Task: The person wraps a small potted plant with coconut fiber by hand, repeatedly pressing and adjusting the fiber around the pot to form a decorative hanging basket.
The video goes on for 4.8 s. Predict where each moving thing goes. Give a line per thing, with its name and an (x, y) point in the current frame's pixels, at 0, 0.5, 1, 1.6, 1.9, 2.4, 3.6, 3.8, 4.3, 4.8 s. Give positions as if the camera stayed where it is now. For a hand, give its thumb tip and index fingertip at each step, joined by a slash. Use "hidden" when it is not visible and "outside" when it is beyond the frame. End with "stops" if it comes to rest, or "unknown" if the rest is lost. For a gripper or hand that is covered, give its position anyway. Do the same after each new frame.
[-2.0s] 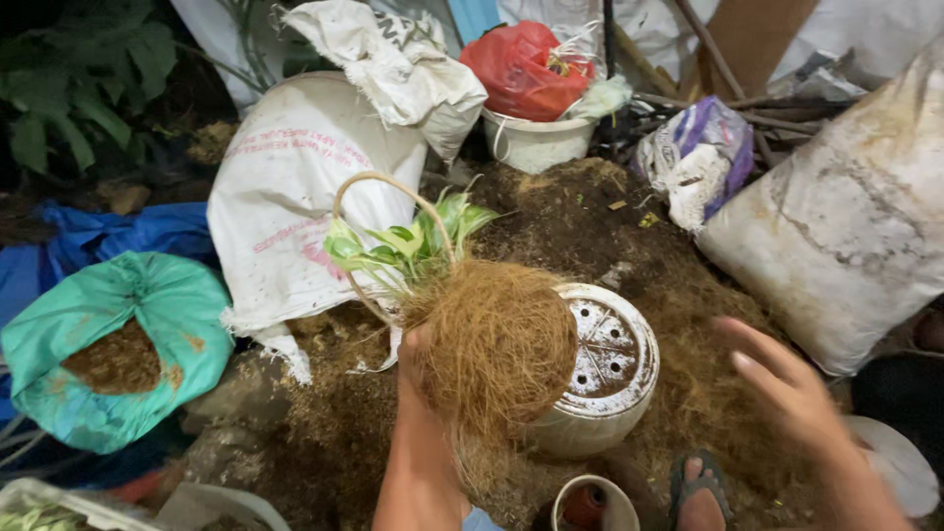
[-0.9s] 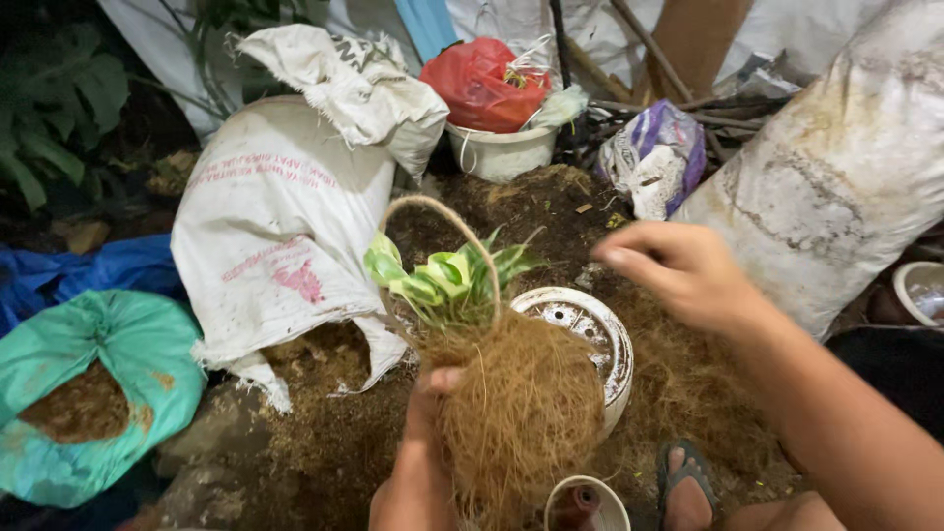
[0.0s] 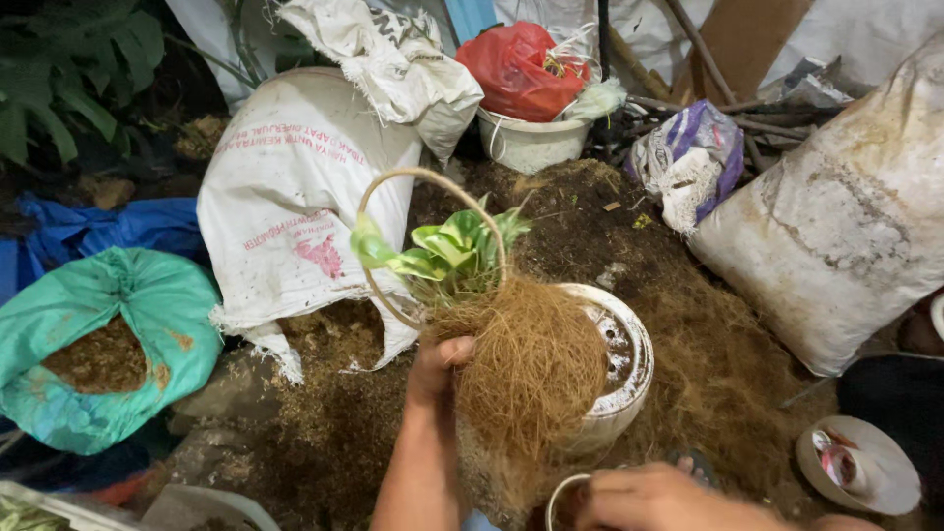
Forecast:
leafy plant in a coconut fiber ball with a rope loop: (516, 342) (553, 389) (532, 358) (555, 398) (535, 356) (560, 394) (570, 387) (551, 357) (549, 356) (560, 358)
left hand: (470, 347)/(478, 277) (500, 395)/(517, 311) (489, 361)/(509, 289) (514, 399)/(523, 307) (501, 361)/(519, 290) (526, 392)/(535, 301) (537, 382)/(560, 323) (517, 358)/(544, 312) (540, 365)/(537, 299) (529, 360)/(548, 320)
right hand: outside/(603, 529) (569, 319)/(565, 320) (589, 497)/(586, 488) (552, 344)/(543, 339) (547, 482)/(540, 477) (592, 316)/(587, 311) (577, 331)/(569, 330) (547, 441)/(540, 435) (628, 377)/(614, 363) (534, 450)/(529, 444)

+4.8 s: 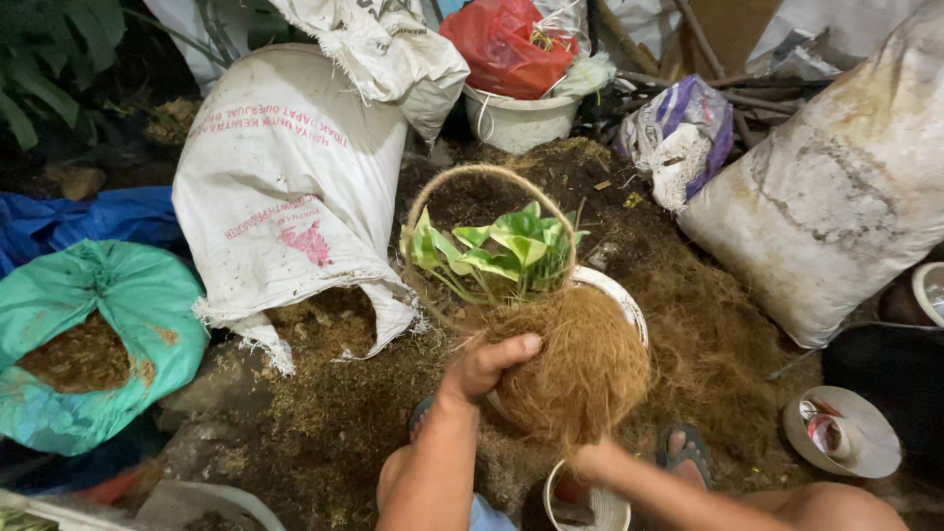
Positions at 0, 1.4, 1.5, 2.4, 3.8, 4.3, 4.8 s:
leafy plant in a coconut fiber ball with a rope loop: (561, 342) (568, 362) (573, 367) (547, 354) (598, 385) (579, 365) (584, 374)
left hand: (530, 346)/(548, 303) (557, 367)/(550, 289) (556, 370)/(554, 292) (532, 350)/(543, 304) (570, 352)/(564, 311) (559, 353)/(535, 307) (538, 359)/(537, 324)
right hand: (532, 432)/(526, 426) (615, 313)/(612, 304) (604, 297)/(596, 290) (642, 403)/(622, 377) (630, 331)/(615, 331) (649, 320)/(644, 314) (601, 362)/(594, 361)

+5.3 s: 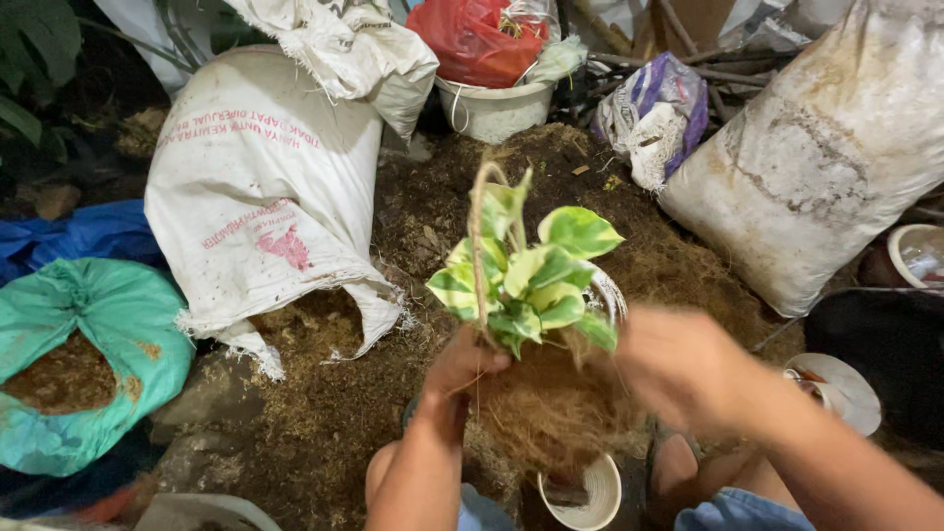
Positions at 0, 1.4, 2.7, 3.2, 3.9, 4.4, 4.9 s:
leafy plant in a coconut fiber ball with a rope loop: (546, 376) (527, 359) (542, 362) (555, 373) (579, 362) (569, 394) (559, 373)
left hand: (505, 359)/(516, 331) (477, 351)/(476, 292) (492, 350)/(499, 296) (512, 358)/(516, 307) (559, 357)/(545, 305) (541, 377)/(536, 349) (526, 349)/(530, 313)
right hand: (641, 382)/(631, 370) (652, 487)/(630, 470) (560, 407)/(545, 390) (612, 347)/(599, 335) (635, 306)/(626, 303) (616, 294)/(609, 290) (558, 412)/(555, 383)

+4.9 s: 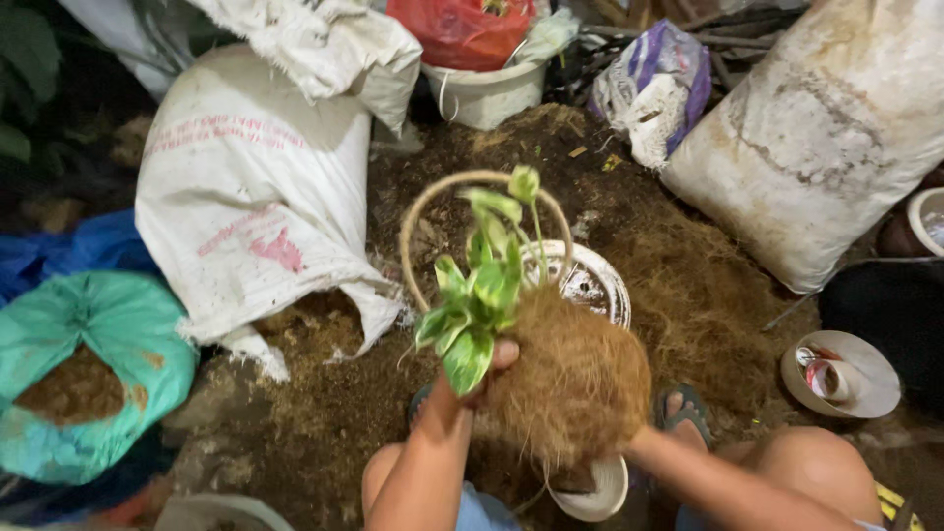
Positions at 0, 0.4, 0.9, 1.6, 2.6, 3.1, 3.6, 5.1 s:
leafy plant in a coconut fiber ball with a rope loop: (555, 366) (543, 347) (541, 341) (540, 358) (574, 391) (569, 393) (549, 371) (525, 335)
left hand: (519, 343)/(524, 304) (517, 337)/(522, 311) (503, 318)/(510, 261) (494, 322)/(507, 293) (545, 360)/(556, 347) (508, 359)/(557, 329) (510, 343)/(528, 304) (482, 294)/(516, 282)
right hand: (559, 402)/(556, 372) (629, 428)/(606, 409) (551, 445)/(544, 432) (559, 423)/(543, 398) (631, 317)/(623, 313) (580, 341)/(565, 345) (622, 436)/(599, 416) (594, 461)/(579, 448)

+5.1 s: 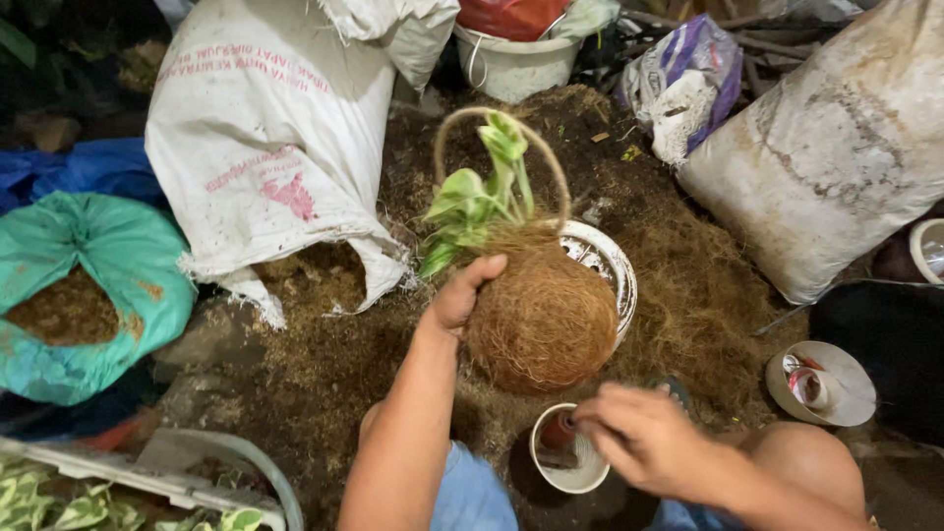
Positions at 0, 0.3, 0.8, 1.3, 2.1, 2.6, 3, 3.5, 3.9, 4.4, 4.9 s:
leafy plant in a coconut fiber ball with a rope loop: (535, 304) (556, 325) (549, 312) (556, 375) (525, 287) (567, 336) (595, 342) (565, 351) (569, 377) (573, 370) (548, 327)
left hand: (497, 259)/(530, 251) (526, 285)/(552, 266) (507, 266)/(545, 257) (512, 319)/(565, 298) (477, 243)/(513, 237) (528, 295)/(555, 270) (541, 293)/(565, 291) (538, 337)/(545, 282) (526, 372)/(534, 282) (526, 364)/(536, 282) (530, 329)/(529, 257)
right hand: (595, 429)/(582, 416) (624, 286)/(619, 278) (615, 337)/(583, 342) (667, 206)/(660, 211) (591, 436)/(578, 428) (590, 281)/(582, 279) (659, 280)/(646, 279) (631, 308)/(624, 304) (649, 279)/(635, 271) (575, 307)/(564, 299) (621, 452)/(613, 442)

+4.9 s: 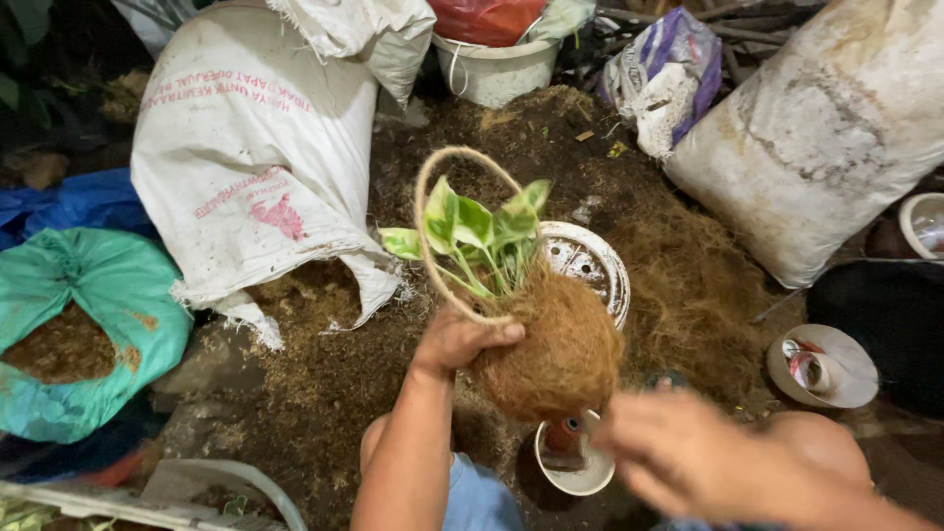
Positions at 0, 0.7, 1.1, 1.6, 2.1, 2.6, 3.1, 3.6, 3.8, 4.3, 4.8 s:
leafy plant in a coconut fiber ball with a rope loop: (543, 330) (552, 326) (554, 349) (543, 310) (551, 347) (549, 337) (590, 357) (599, 376) (587, 356) (537, 318) (548, 328)
left hand: (525, 333)/(522, 261) (520, 330)/(516, 257) (538, 351)/(539, 279) (541, 308)/(531, 290) (521, 331)/(526, 253) (521, 330)/(532, 284) (559, 324)/(563, 311) (569, 357)/(581, 297) (547, 342)/(575, 294) (521, 311)/(514, 269) (514, 309)/(528, 265)
right hand: (622, 451)/(614, 442) (546, 457)/(540, 449) (588, 261)/(583, 256) (560, 458)/(550, 447) (557, 327)/(544, 311) (630, 349)/(612, 337) (636, 294)/(629, 296) (611, 302)/(603, 304) (583, 322)/(564, 316) (617, 422)/(600, 402) (554, 385)/(548, 358)

